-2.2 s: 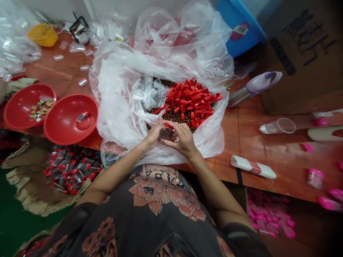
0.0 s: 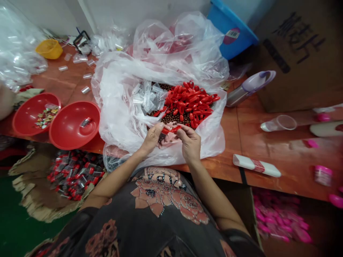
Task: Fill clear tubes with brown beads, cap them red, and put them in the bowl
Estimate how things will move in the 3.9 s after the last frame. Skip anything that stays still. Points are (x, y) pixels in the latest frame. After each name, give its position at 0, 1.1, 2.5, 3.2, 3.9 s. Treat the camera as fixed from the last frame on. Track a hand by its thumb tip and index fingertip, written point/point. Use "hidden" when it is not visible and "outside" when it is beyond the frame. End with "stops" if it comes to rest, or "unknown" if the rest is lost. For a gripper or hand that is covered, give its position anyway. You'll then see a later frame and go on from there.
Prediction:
clear plastic tube: (162, 131) (164, 140) (164, 140) (160, 145) (81, 113)
red cap: (170, 131) (167, 134) (166, 133) (160, 138) hidden
left hand: (163, 122)/(170, 127) (165, 128)/(172, 124) (167, 125)/(172, 124) (160, 130)/(165, 128) (87, 104)/(84, 103)
right hand: (178, 130)/(175, 125) (170, 139)/(163, 130) (162, 146)/(165, 127) (156, 151)/(159, 134) (168, 125)/(164, 122)

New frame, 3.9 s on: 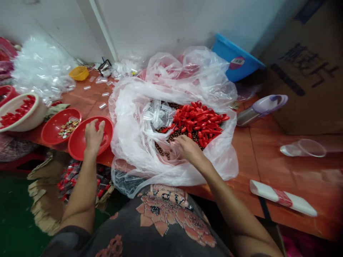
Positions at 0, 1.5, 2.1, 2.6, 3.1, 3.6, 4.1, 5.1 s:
clear plastic tube: (97, 126) (104, 137) stops
clear plastic tube: hidden (171, 138) (179, 134) (173, 139) (179, 145) (179, 147) (181, 148) (177, 150)
red cap: hidden hidden (201, 139) (201, 141) (197, 144) (183, 146) (186, 146) (180, 148)
left hand: (104, 121)/(102, 120) (178, 140)/(177, 138) (184, 134)/(184, 133) (179, 141)/(180, 137) (181, 150)/(182, 143) (181, 151)/(183, 143) (184, 152)/(186, 143) (182, 154)/(179, 135)
right hand: (176, 143)/(172, 139) (185, 138)/(182, 134) (198, 141)/(203, 131) (199, 143)/(202, 139) (196, 144)/(202, 141) (187, 149)/(187, 143) (190, 147)/(190, 142) (174, 161)/(179, 139)

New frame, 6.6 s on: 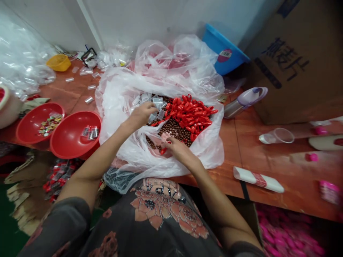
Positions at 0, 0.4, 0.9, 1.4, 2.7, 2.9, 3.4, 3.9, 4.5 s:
clear plastic tube: hidden (163, 108) (166, 122) (168, 122) (163, 132) (163, 132) (165, 137) (165, 139) (164, 140)
red cap: (163, 151) (175, 142) (180, 146) (180, 146) (177, 143) (178, 140) (181, 132) (170, 132) (177, 128)
left hand: (148, 112)/(156, 113) (163, 116)/(165, 114) (168, 134)/(168, 128) (169, 124)/(168, 121) (164, 136)/(163, 129) (164, 138)/(164, 129) (164, 143)/(166, 132) (163, 145)/(166, 136) (162, 145)/(165, 136)
right hand: (167, 148)/(163, 148) (174, 146)/(171, 143) (178, 148)/(177, 147) (178, 148)/(177, 148) (180, 146)/(180, 140) (181, 141)/(179, 141) (182, 133)/(180, 126) (174, 133)/(171, 122) (180, 132)/(178, 120)

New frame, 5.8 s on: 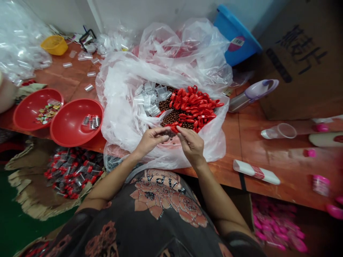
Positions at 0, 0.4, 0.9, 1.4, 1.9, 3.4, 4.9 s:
clear plastic tube: (169, 132) (169, 135) (167, 135) (167, 134) (165, 141) stops
red cap: (175, 128) (170, 129) (172, 130) (172, 129) (167, 133) (167, 130) (173, 134)
left hand: (170, 138)/(172, 128) (173, 138)/(173, 123) (172, 140)/(172, 123) (172, 135)/(170, 120) (166, 125)/(170, 122) (166, 123)/(174, 121) (162, 117)/(178, 129)
right hand: (179, 135)/(174, 126) (175, 135)/(173, 124) (174, 134)/(172, 124) (164, 145)/(170, 124) (160, 146)/(164, 128) (159, 147)/(165, 123) (171, 139)/(169, 127)

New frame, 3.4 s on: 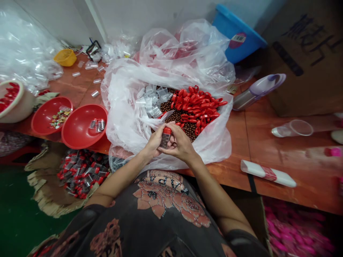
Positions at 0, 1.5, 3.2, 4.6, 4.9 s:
clear plastic tube: (165, 140) (166, 140) (89, 113) (101, 125) (101, 125)
red cap: (167, 131) (174, 134) hidden (103, 120) (103, 120)
left hand: (166, 124)/(175, 122) (162, 118)/(178, 129) (95, 109)/(93, 105) (168, 123)/(169, 123) (173, 124)/(171, 119)
right hand: (160, 148)/(164, 124) (171, 139)/(169, 128) (170, 139)/(166, 130) (188, 130)/(187, 127) (191, 131)/(192, 125)

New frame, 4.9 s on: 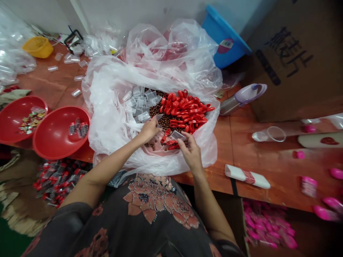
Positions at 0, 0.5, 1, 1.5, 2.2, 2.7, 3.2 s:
clear plastic tube: (159, 119) (165, 120) (165, 117) (152, 128) (153, 139) (156, 141) (154, 144)
red cap: hidden hidden hidden (164, 134) (158, 136) (160, 139) (157, 140)
left hand: (161, 129)/(160, 124) (167, 120)/(163, 116) (167, 120)/(166, 116) (154, 132)/(155, 126) (156, 144)/(160, 135) (158, 146)/(163, 138) (159, 145)/(163, 133)
right hand: (179, 140)/(180, 132) (174, 148)/(175, 141) (157, 151)/(152, 147) (168, 137)/(163, 135) (166, 139)/(160, 130) (167, 142)/(161, 133) (163, 142)/(163, 135)

